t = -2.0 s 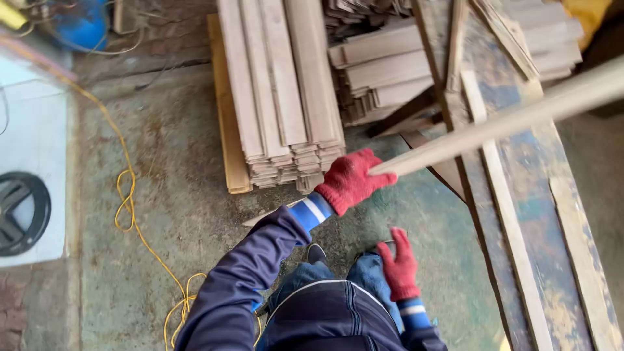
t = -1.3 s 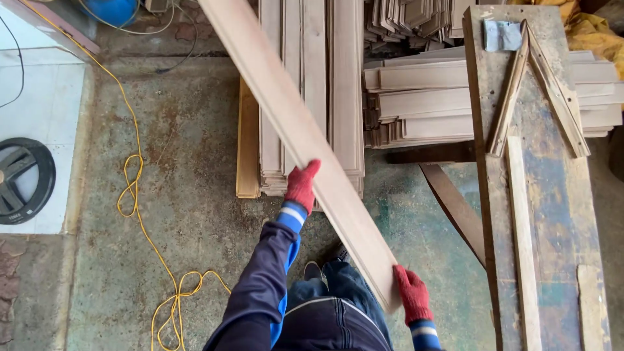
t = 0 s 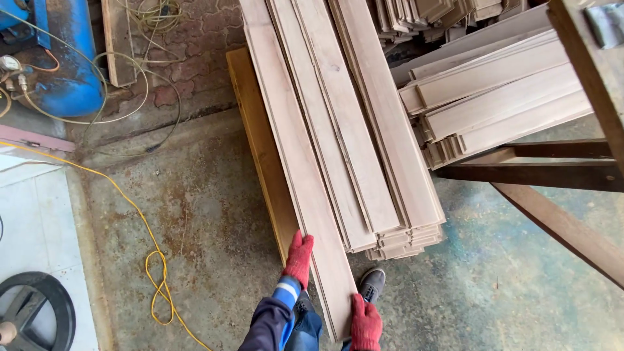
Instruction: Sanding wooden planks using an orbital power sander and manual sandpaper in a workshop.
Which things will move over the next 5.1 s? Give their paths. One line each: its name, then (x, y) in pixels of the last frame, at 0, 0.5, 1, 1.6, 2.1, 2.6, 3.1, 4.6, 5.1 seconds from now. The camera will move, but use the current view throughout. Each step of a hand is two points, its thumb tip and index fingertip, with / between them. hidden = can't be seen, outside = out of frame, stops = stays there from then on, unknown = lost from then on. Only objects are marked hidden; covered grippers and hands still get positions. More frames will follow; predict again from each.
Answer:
pale grooved wooden plank: (298, 180) (281, 149) (292, 149) (281, 137) stops
left hand: (310, 232)/(300, 229) (277, 198)/(274, 194) (289, 185)/(282, 179) (277, 301)/(275, 306) outside outside outside outside unknown
right hand: (355, 296)/(358, 306) (326, 266)/(328, 264) (331, 254)/(338, 254) (392, 315)/(398, 314) (308, 303)/(308, 295) outside outside outside outside

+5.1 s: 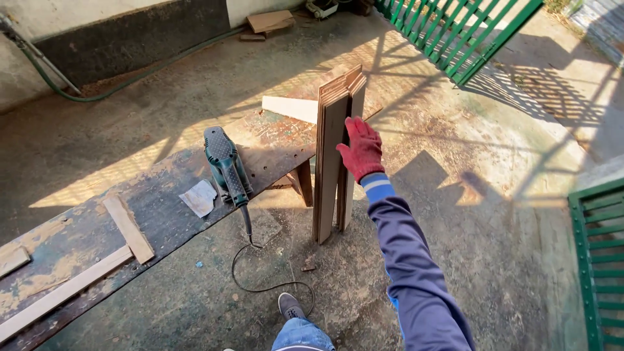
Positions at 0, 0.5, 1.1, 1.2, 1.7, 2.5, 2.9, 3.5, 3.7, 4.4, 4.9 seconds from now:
pale grooved wooden plank: (349, 166) (348, 154) (312, 272) (296, 296) (190, 290) (67, 282) outside outside outside (4, 350) outside
right hand: (339, 147)/(347, 121) (332, 126)/(328, 99) (309, 300)/(306, 288) (288, 338)/(279, 315) unknown

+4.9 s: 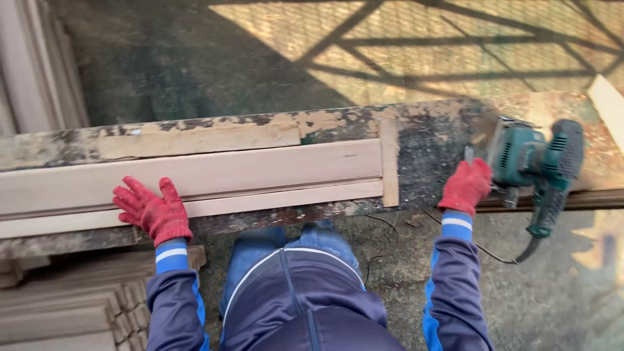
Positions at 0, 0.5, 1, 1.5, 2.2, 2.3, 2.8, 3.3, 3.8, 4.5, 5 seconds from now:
small folded sandpaper piece: (472, 159) (359, 153) (145, 183) (67, 195) (170, 160) (250, 159) (226, 184) (221, 185) (206, 183) (76, 200) (55, 190)
left hand: (165, 181)/(125, 179) (22, 184)/outside (32, 181)/(0, 154) (22, 180)/outside stops
right hand: (460, 162)/(468, 162) (347, 166)/(357, 148) (146, 199)/(152, 177) (77, 210)/(73, 188) (162, 168)/(168, 161) (233, 163)/(244, 151) (210, 186)/(218, 182) (205, 193)/(216, 180) (198, 187)/(208, 187) (86, 210)/(86, 192) (65, 200)/(64, 187)

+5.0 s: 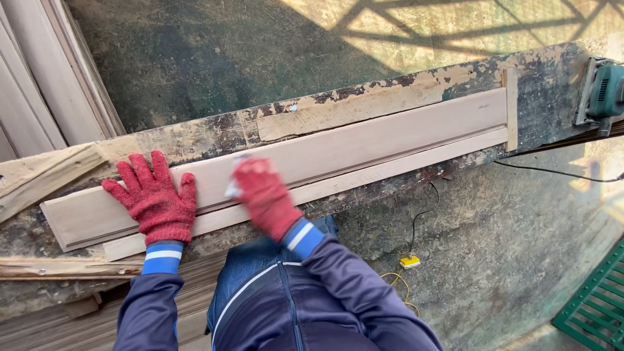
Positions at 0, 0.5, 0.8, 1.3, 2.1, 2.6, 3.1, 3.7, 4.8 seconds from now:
small folded sandpaper piece: (242, 176) (319, 143) (306, 153) (323, 168) (370, 156) (333, 156) (353, 151) (402, 148) (519, 116)
left hand: (190, 176)/(154, 152) (188, 175)/(152, 149) (191, 177)/(156, 151) (262, 129)/(221, 113) (265, 125)/(226, 111) (262, 124)/(224, 110) (259, 130)/(234, 112) (341, 118)/(320, 92) (343, 117)/(320, 91)
right hand: (244, 187)/(243, 173) (311, 151)/(319, 140) (304, 166)/(304, 150) (325, 184)/(319, 164) (375, 171)/(354, 155) (341, 172)/(328, 152) (361, 164)/(354, 144) (406, 156)/(406, 138) (502, 121)/(503, 116)

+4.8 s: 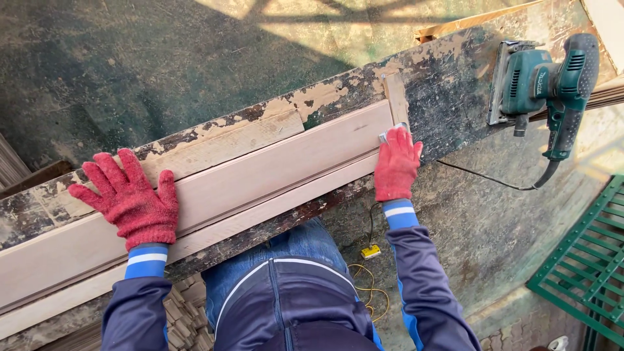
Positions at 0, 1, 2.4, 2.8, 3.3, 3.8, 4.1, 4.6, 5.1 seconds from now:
small folded sandpaper piece: (393, 137) (362, 106) (367, 148) (382, 143) (298, 162) (172, 230) (252, 198) outside (58, 273)
left hand: (170, 169)/(122, 147) (169, 170)/(123, 145) (167, 171)/(121, 146) (168, 170)/(121, 147) (165, 171)/(116, 149) (78, 242)/(18, 257) outside outside outside
right hand: (375, 144)/(377, 137) (342, 126)/(343, 111) (353, 159)/(361, 147) (368, 156)/(368, 138) (292, 181)/(291, 164) (185, 249)/(164, 232) (253, 217)/(240, 200) outside (76, 280)/(38, 276)

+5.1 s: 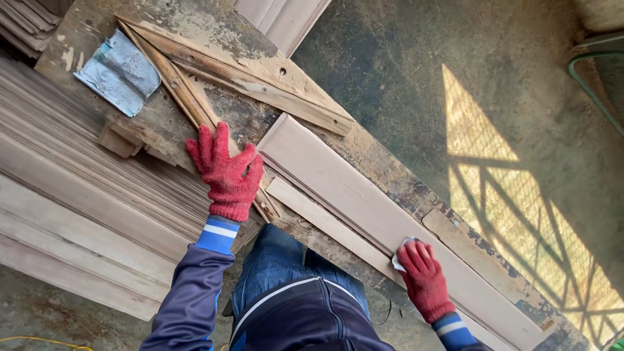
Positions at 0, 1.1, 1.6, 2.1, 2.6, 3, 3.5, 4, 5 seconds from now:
small folded sandpaper piece: (406, 254) (266, 148) (371, 228) (320, 173) (275, 127) (396, 233) (268, 137) (309, 177) (350, 197)
right hand: (392, 259)/(392, 241) (264, 172)/(259, 150) (356, 238)/(358, 219) (305, 190)/(313, 166) (263, 152)/(270, 127) (376, 239)/(384, 223) (258, 164)/(262, 136) (292, 196)/(300, 176) (335, 213)/(350, 191)

